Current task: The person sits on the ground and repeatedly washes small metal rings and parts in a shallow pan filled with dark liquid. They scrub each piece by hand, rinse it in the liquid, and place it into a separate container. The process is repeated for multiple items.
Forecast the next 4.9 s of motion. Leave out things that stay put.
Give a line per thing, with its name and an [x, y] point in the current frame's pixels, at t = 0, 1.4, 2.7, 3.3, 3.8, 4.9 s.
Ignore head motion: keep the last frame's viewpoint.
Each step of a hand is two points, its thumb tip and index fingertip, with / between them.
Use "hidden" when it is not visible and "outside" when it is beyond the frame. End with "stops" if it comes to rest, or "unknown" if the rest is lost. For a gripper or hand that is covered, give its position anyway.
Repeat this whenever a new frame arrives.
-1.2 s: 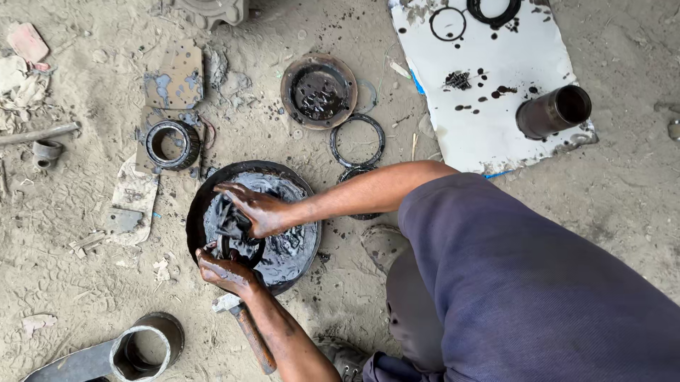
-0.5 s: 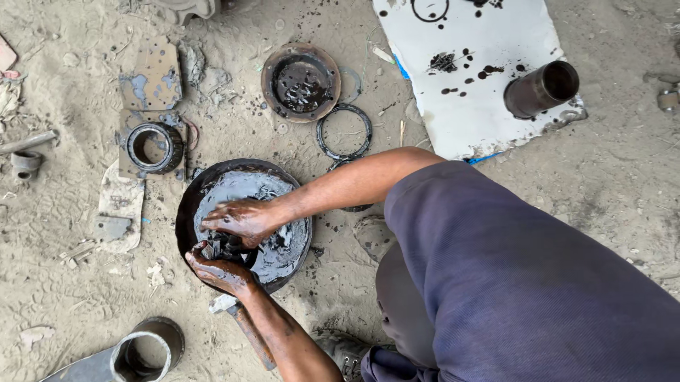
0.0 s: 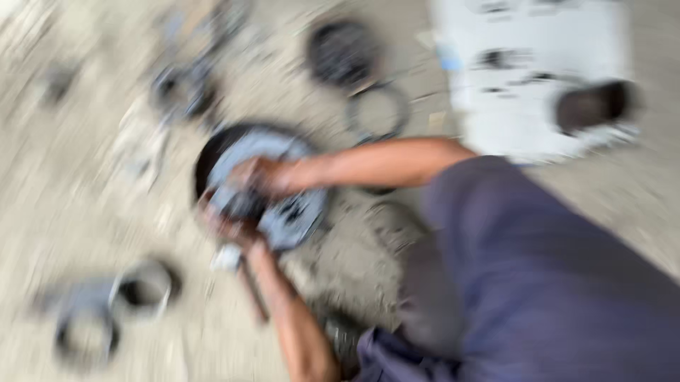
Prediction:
thick steel ring: [236, 209] [227, 207] [223, 186] [244, 188] [240, 214] [237, 214]
black oil-soaked rag: [243, 199] [236, 192] [246, 178] [256, 173] [250, 195] [263, 192]
left hand: [226, 199]/[213, 181] [189, 203]/[197, 180] [180, 223]/[209, 197] [193, 222]/[201, 197] [205, 201]/[211, 189] [205, 237]/[218, 211]
right hand: [246, 192]/[232, 183] [248, 196]/[218, 179] [242, 181]/[246, 163] [249, 179]/[240, 165] [261, 197]/[236, 178] [254, 196]/[256, 197]

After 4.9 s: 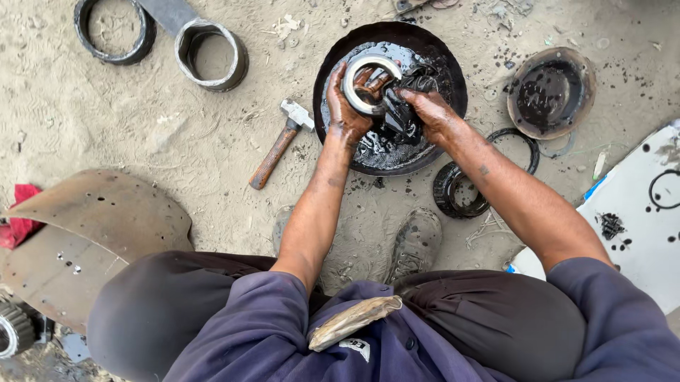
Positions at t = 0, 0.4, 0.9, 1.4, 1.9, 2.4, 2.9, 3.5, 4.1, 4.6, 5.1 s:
thick steel ring: [372, 85] [350, 88] [354, 96] [352, 98] [378, 110] [394, 106] [383, 99] [394, 107] [392, 102] [394, 92] [399, 102]
black oil-soaked rag: [405, 101] [396, 104] [396, 119] [393, 114] [378, 100] [402, 105] [384, 91] [404, 107] [402, 90] [400, 115] [404, 108]
left hand: [337, 63]/[365, 62] [310, 68]/[348, 65] [324, 76]/[355, 70] [324, 79]/[355, 72] [364, 91]/[387, 85] [373, 86]/[377, 83] [363, 73]/[346, 58] [354, 88]/[377, 88] [382, 86]/[379, 76] [352, 85]/[374, 75] [378, 77]/[378, 72]
right hand: [400, 94]/[393, 96] [392, 118]/[422, 73] [395, 140]/[384, 110] [408, 122]/[402, 96] [376, 107]/[383, 92] [417, 73]/[416, 72] [403, 126]/[384, 74] [407, 102]/[415, 80] [403, 112]/[389, 86] [404, 106]/[417, 80] [411, 106]/[413, 81]

